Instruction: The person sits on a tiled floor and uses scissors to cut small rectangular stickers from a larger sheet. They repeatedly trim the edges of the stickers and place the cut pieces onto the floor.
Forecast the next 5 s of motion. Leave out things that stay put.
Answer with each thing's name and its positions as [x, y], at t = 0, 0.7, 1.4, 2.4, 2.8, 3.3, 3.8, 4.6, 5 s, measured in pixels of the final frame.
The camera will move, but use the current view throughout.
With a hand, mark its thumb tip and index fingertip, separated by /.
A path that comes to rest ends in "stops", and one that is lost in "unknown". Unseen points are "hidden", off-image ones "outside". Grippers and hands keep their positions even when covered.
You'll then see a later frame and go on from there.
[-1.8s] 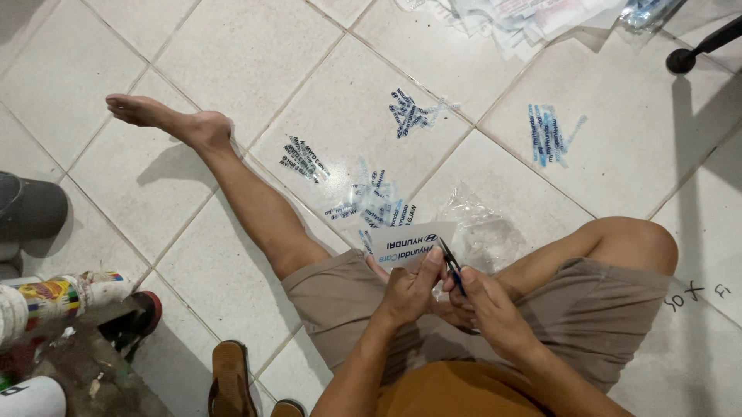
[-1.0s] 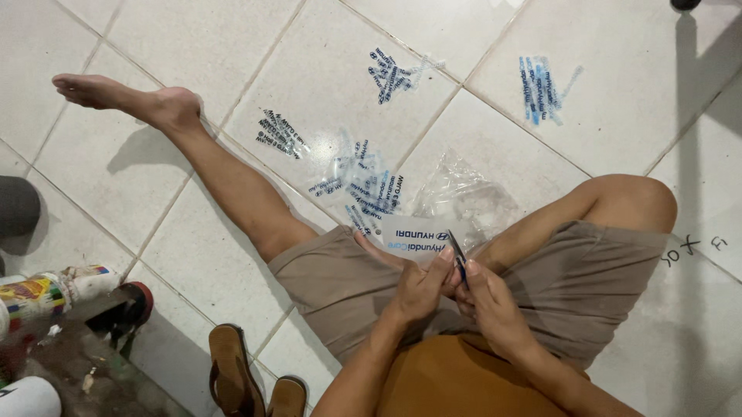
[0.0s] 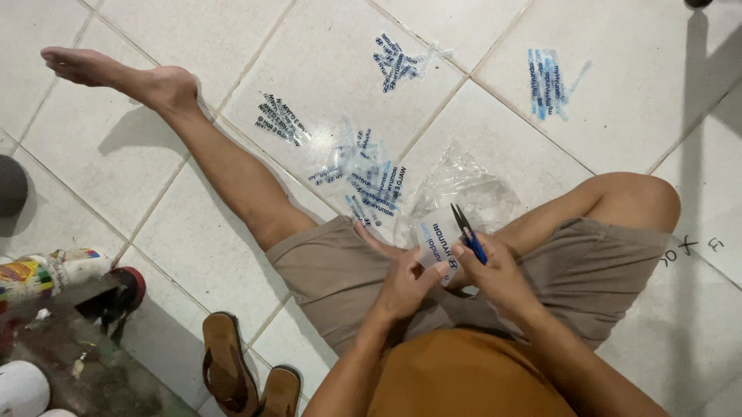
blue-handled thread snips: [470, 235] [467, 251] [463, 262] [462, 250] [465, 235] [482, 216] [473, 253] [469, 259] [467, 259]
translucent Hyundai sticker sheet: [437, 247] [435, 250] [431, 260] [451, 265] [447, 268] [427, 238] [424, 235] [438, 246] [448, 255]
left hand: [446, 263]/[444, 274] [436, 240]/[434, 265] [435, 257]/[424, 275] [458, 258]/[458, 284] [456, 266]/[450, 279] [446, 253]/[445, 235] [441, 241]/[443, 250] [453, 259]/[449, 280] [465, 274]/[457, 293]
right hand: [446, 237]/[453, 255] [480, 252]/[461, 274] [476, 261]/[467, 288] [476, 262]/[465, 285] [473, 231]/[459, 253] [458, 224]/[463, 232] [486, 253]/[470, 274] [478, 258]/[473, 285] [479, 262]/[476, 288]

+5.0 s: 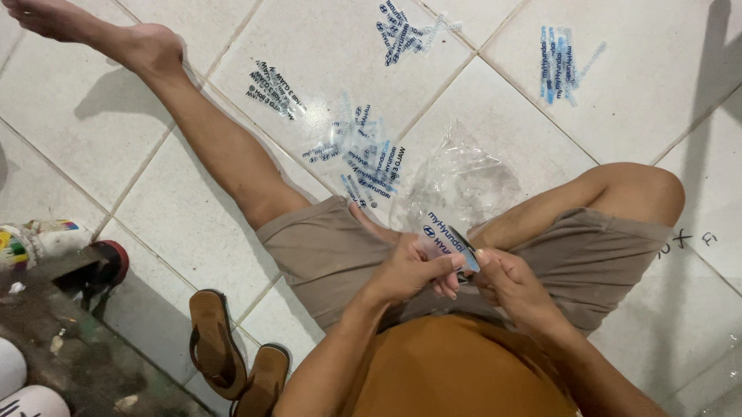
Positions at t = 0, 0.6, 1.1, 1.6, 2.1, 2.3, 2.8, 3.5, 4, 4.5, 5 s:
blue-handled thread snips: [466, 246] [458, 230] [463, 200] [484, 213] [474, 242] [475, 244] [470, 249] [460, 236] [478, 242] [481, 211] [467, 252]
translucent Hyundai sticker sheet: [448, 241] [454, 242] [447, 242] [429, 229] [433, 231] [436, 236] [445, 247] [454, 251] [457, 253] [450, 228] [439, 208]
left hand: [464, 261]/[455, 280] [469, 267]/[458, 277] [458, 268]/[443, 278] [453, 224]/[454, 240] [454, 229]/[452, 242] [454, 235]/[453, 244] [458, 252]/[458, 261] [467, 265]/[462, 269] [468, 272]/[464, 275] [454, 252]/[456, 254] [444, 230]/[442, 242]
right hand: [478, 249]/[473, 275] [457, 229]/[441, 253] [450, 218]/[458, 223] [455, 226]/[459, 231] [488, 240]/[481, 273] [486, 241]/[477, 274] [481, 245]/[478, 279] [468, 233]/[467, 264] [465, 253]/[468, 256] [487, 221]/[469, 231] [482, 256]/[464, 279]

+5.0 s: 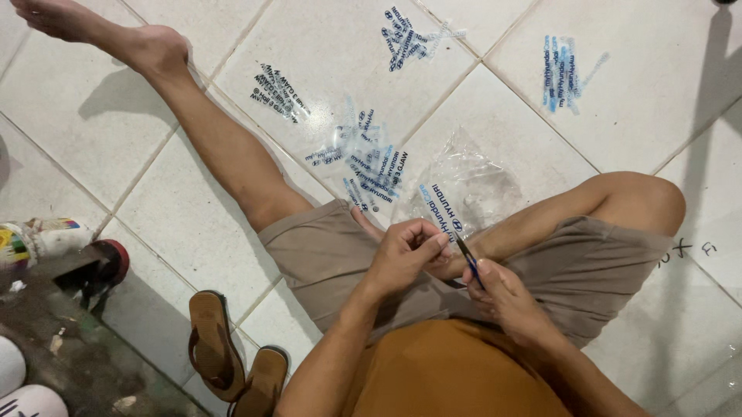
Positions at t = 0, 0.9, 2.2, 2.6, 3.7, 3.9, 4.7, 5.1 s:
blue-handled thread snips: [468, 257] [466, 252] [430, 86] [423, 66] [577, 154] [579, 145] [545, 172] [487, 195]
translucent Hyundai sticker sheet: [442, 213] [451, 226] [423, 82] [413, 72] hidden hidden hidden hidden
left hand: [446, 234]/[445, 247] [455, 248]/[454, 260] [427, 102]/[427, 106] [419, 88]/[420, 91] [314, 192]/[315, 185] [333, 168]/[329, 149] [364, 180]/[367, 177] [360, 182]/[358, 172]
right hand: [483, 262]/[465, 283] [478, 255]/[465, 278] [438, 78]/[431, 104] [425, 59]/[422, 84] [562, 159]/[553, 173] [562, 151]/[552, 170] [532, 179]/[524, 192] [468, 208]/[460, 206]

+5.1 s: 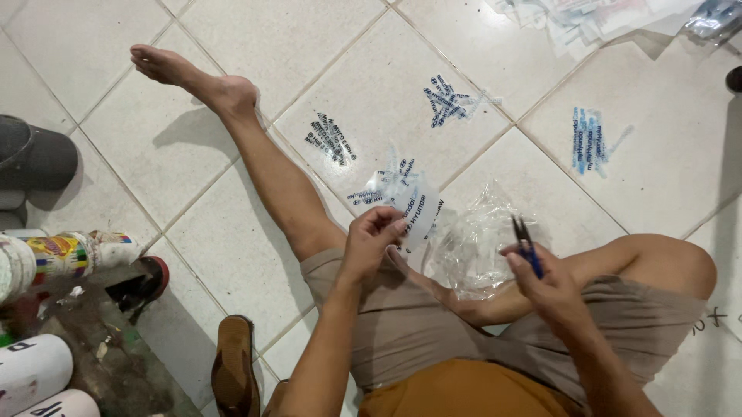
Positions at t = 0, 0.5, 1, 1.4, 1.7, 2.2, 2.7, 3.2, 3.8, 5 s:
blue-handled thread snips: [526, 246] [503, 223] [524, 219] [489, 268] [486, 259] [485, 259] [497, 272] [507, 286] [509, 293] [500, 301]
translucent Hyundai sticker sheet: [416, 218] [456, 256] [448, 232] [448, 227] [454, 231] [456, 230] [464, 245] [482, 261] [486, 264] [487, 285]
left hand: [405, 224]/[403, 215] [448, 267]/[447, 269] [456, 249]/[456, 254] [454, 243]/[458, 249] [464, 248]/[467, 256] [467, 246]/[469, 254] [476, 263]/[480, 269] [490, 283]/[493, 291] [489, 284]/[488, 296] [502, 310]/[496, 322]
right hand: [508, 256]/[499, 253] [478, 236]/[482, 238] [535, 237]/[504, 230] [500, 279]/[473, 292] [494, 276]/[479, 290] [497, 274]/[478, 286] [507, 291]/[489, 307] [517, 305]/[498, 321] [520, 312]/[505, 329] [514, 318]/[502, 337]

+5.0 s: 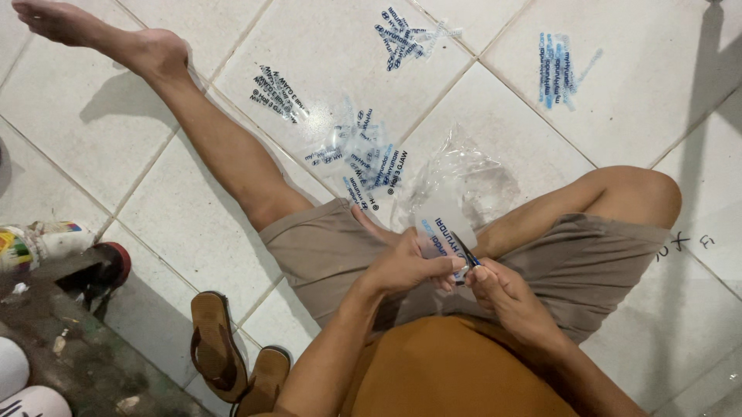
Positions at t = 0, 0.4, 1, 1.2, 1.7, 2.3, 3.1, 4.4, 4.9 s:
blue-handled thread snips: [466, 251] [466, 250] [465, 244] [466, 249] [468, 269] [464, 270] [470, 269] [465, 235] [464, 244]
translucent Hyundai sticker sheet: [444, 239] [452, 247] [453, 254] [449, 262] [431, 281] [435, 283] [431, 286] [417, 223] [416, 225]
left hand: [464, 262]/[459, 274] [472, 275]/[466, 284] [455, 239]/[442, 261] [453, 247]/[441, 268] [446, 276]/[421, 285] [446, 274]/[435, 288] [442, 281]/[423, 284] [443, 229]/[447, 227] [436, 233]/[442, 230]
right hand: [480, 267]/[469, 287] [476, 264]/[464, 288] [475, 262]/[472, 284] [479, 265]/[469, 286] [483, 271]/[483, 298] [475, 278]/[476, 302] [483, 271]/[475, 296] [473, 248]/[457, 267] [474, 260]/[461, 280]

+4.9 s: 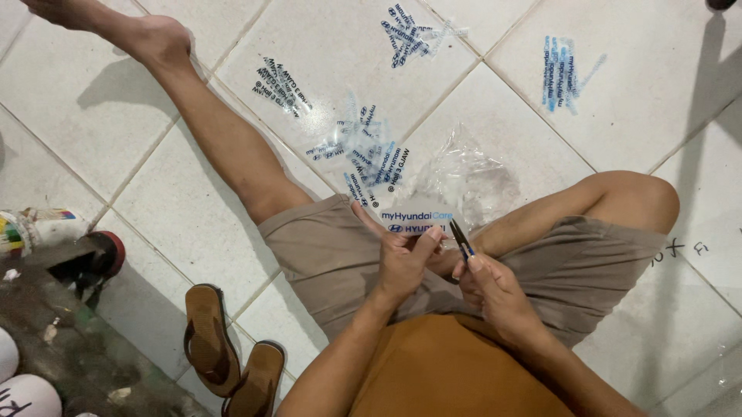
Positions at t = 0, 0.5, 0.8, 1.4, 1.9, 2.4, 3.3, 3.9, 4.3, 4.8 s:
blue-handled thread snips: [463, 242] [469, 249] [471, 247] [470, 250] [469, 253] [470, 253] [476, 239] [492, 255] [481, 254] [460, 244]
translucent Hyundai sticker sheet: [416, 221] [423, 227] [425, 228] [427, 227] [432, 232] [438, 238] [463, 242] [453, 258] [459, 265] [418, 192]
left hand: [436, 230]/[441, 227] [440, 241]/[437, 227] [443, 246]/[452, 236] [441, 247]/[436, 259] [441, 250]/[435, 264] [450, 258]/[456, 264] [468, 263]/[473, 269] [465, 274]/[465, 280] [444, 276]/[447, 269] [424, 215]/[425, 220]
right hand: [472, 258]/[459, 277] [480, 258]/[462, 277] [481, 257]/[466, 276] [482, 265]/[469, 284] [481, 268]/[466, 284] [481, 268]/[471, 288] [483, 251]/[478, 276] [480, 251]/[490, 272] [478, 265]/[482, 269] [475, 252]/[457, 272]

